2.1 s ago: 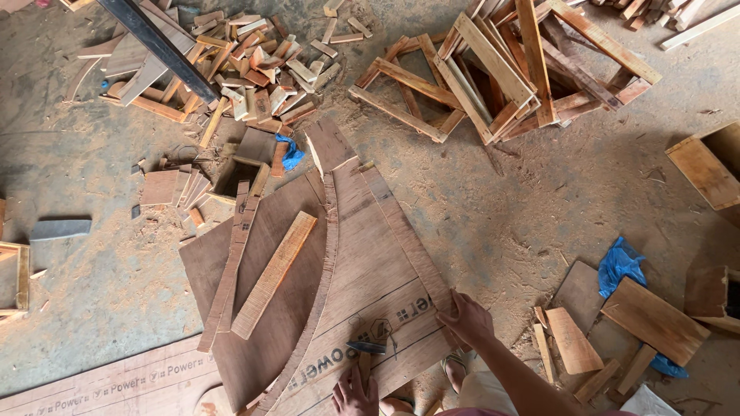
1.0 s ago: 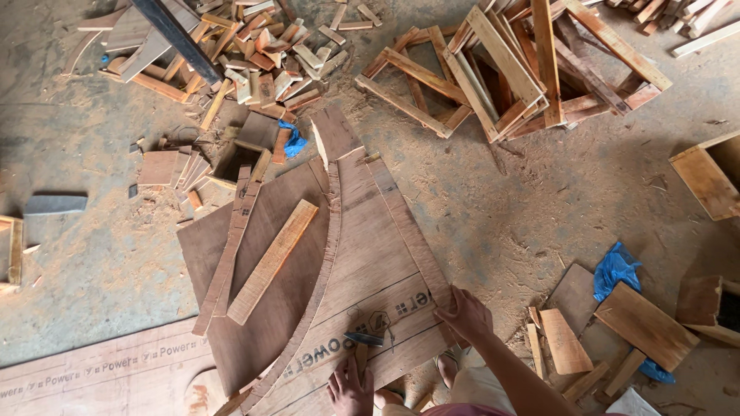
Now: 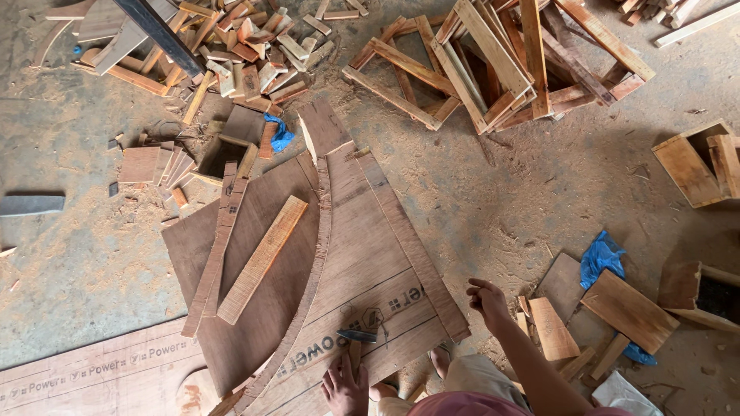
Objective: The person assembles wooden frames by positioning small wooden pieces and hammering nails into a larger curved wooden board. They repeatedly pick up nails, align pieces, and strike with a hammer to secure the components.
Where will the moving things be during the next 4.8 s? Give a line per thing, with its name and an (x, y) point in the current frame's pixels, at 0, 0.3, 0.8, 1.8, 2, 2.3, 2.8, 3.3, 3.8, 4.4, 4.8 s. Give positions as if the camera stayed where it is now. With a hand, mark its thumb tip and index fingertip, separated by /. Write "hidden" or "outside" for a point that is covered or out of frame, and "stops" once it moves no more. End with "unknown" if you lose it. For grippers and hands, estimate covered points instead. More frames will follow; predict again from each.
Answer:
right hand: (478, 290)/(467, 277) (474, 295)/(465, 284) (479, 293)/(468, 285) (481, 298)/(469, 297) (460, 294)/(455, 293) (453, 290)/(450, 287) (468, 296)/(458, 292) (470, 294)/(464, 291) (474, 291)/(468, 285) (475, 295)/(467, 290) (471, 295)/(461, 289)

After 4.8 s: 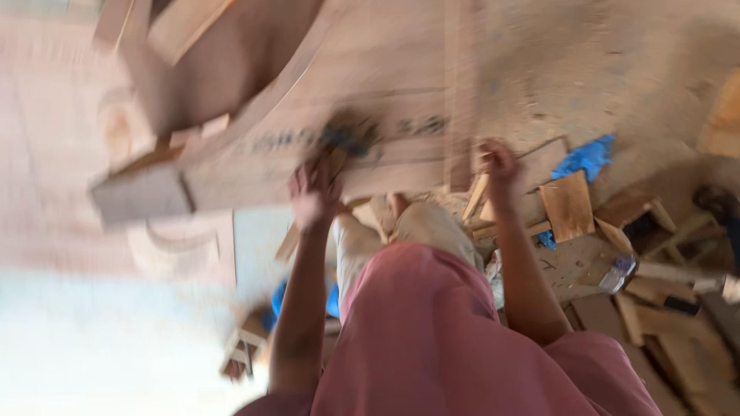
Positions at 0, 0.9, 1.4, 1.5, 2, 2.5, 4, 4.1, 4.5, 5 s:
hammer with wooden handle: (335, 157) (257, 229) (200, 230) (189, 223) (170, 157) (180, 139) (179, 143) (180, 143) (181, 148) (157, 160)
left hand: (339, 175)/(322, 153) (266, 237)/(247, 230) (212, 237)/(193, 231) (202, 230)/(191, 220) (186, 165)/(175, 147) (181, 152)/(179, 138) (182, 160)/(179, 142) (184, 161)/(180, 142) (188, 162)/(181, 144) (170, 185)/(151, 169)
right hand: (493, 149)/(486, 138) (327, 139)/(321, 130) (222, 137)/(218, 132) (222, 137)/(219, 131) (219, 141)/(225, 136) (226, 149)/(226, 144) (222, 147)/(232, 138) (217, 145)/(228, 137) (215, 140)/(217, 134) (214, 137)/(209, 138)

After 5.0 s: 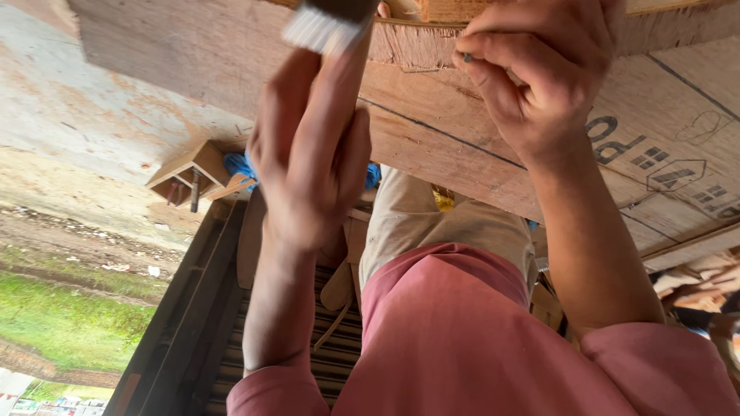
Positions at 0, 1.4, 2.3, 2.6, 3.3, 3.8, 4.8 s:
hammer with wooden handle: (341, 46) (403, 157) (363, 73) (390, 8) outside outside outside
left hand: (335, 113)/(331, 76) (375, 205)/(354, 182) (362, 138)/(387, 108) (419, 69)/(384, 7) (380, 21)/(381, 13) (362, 23)/(342, 11) (336, 53)/(316, 15)
right hand: (473, 51)/(474, 58) (475, 26)/(472, 49) (456, 40)/(467, 48) (462, 52)/(477, 53) (489, 65)/(522, 6) (492, 64)/(516, 12) (494, 67)/(526, 23)

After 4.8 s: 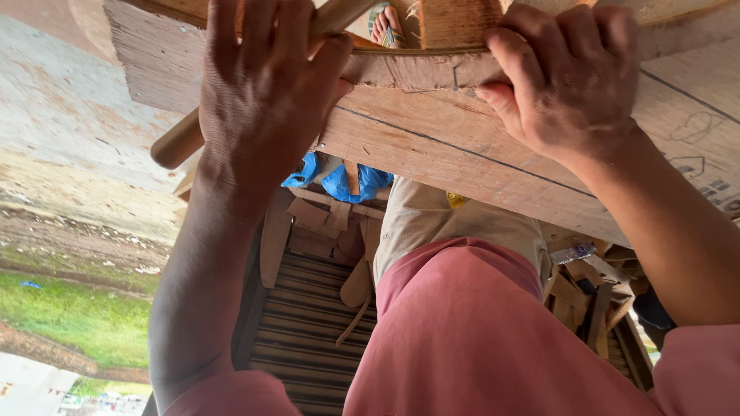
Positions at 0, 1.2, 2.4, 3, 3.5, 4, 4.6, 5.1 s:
hammer with wooden handle: (330, 17) (393, 219) (348, 285) (363, 208) (376, 283) (413, 126) (400, 155) (355, 194)
left hand: (339, 84)/(320, 53) (383, 244)/(369, 242) (368, 230)/(359, 219) (372, 235)/(357, 213) (377, 229)/(369, 199) (374, 182)/(370, 154) (361, 196)/(360, 168) (374, 238)/(342, 225)
right hand: (483, 87)/(509, 48) (482, 85)/(504, 46) (475, 75)/(498, 36) (475, 77)/(491, 24) (472, 77)/(490, 33) (489, 49)/outside (478, 92)/(500, 55) (666, 205)/(692, 197)

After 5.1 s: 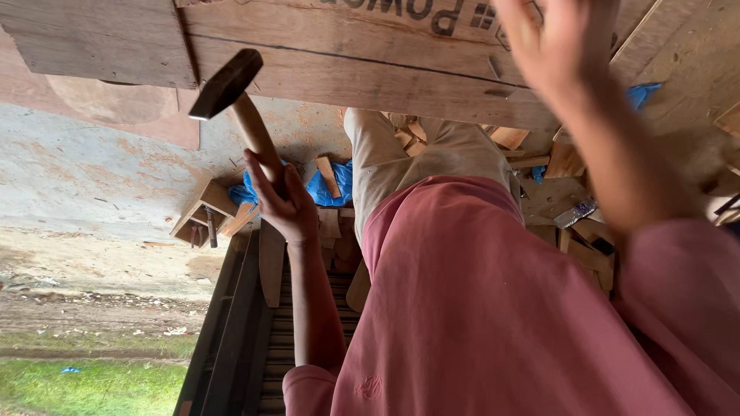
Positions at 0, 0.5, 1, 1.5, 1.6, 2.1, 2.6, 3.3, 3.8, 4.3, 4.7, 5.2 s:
hammer with wooden handle: (250, 125) (289, 110) (288, 113) (322, 132) (337, 128) (458, 38) outside outside outside outside outside outside
small metal nail: (494, 67) (494, 67) (494, 67) (512, 89) (517, 82) hidden hidden hidden hidden hidden hidden hidden
left hand: (285, 168)/(245, 155) (314, 160)/(278, 142) (314, 161)/(278, 140) (348, 177)/(313, 157) (362, 177)/(328, 156) (440, 107)/(434, 64) outside outside outside outside outside outside
right hand: (495, 47)/(512, 31) (507, 64)/(515, 68) (525, 95)/(531, 86) (521, 96)/(531, 94) (527, 92)/(532, 87) (595, 97)/(584, 83) (731, 31)/(719, 30) outside unknown

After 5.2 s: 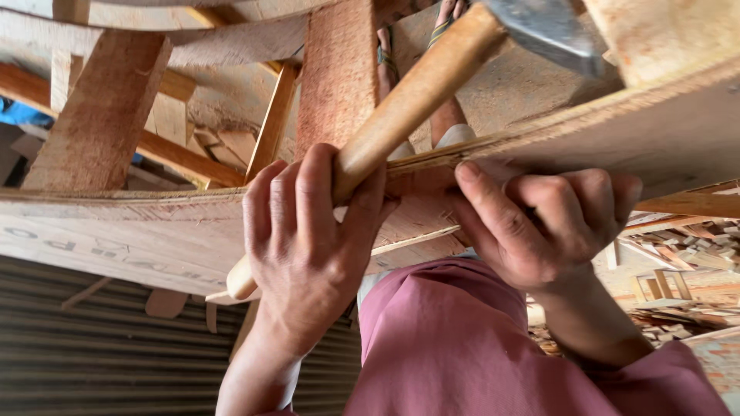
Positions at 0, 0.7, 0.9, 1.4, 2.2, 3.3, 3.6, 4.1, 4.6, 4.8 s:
hammer with wooden handle: (410, 98) (383, 99) (233, 127) (106, 350) (252, 392) (302, 306) (307, 301) stops
left hand: (385, 190)/(374, 151) (375, 207)/(348, 159) (285, 213)/(247, 180) (175, 361)/(169, 378) (281, 395)/(263, 393) (312, 314)/(307, 306) (317, 310)/(313, 302) (321, 307)/(316, 299) stops
right hand: (468, 187)/(465, 173) (470, 162)/(448, 139) (454, 176)/(447, 137) (446, 246)/(437, 228) (428, 313)/(414, 299) (392, 301)/(388, 295) (407, 311)/(405, 304) (403, 322)/(401, 315) (409, 317)/(407, 308) (409, 318)/(406, 308)

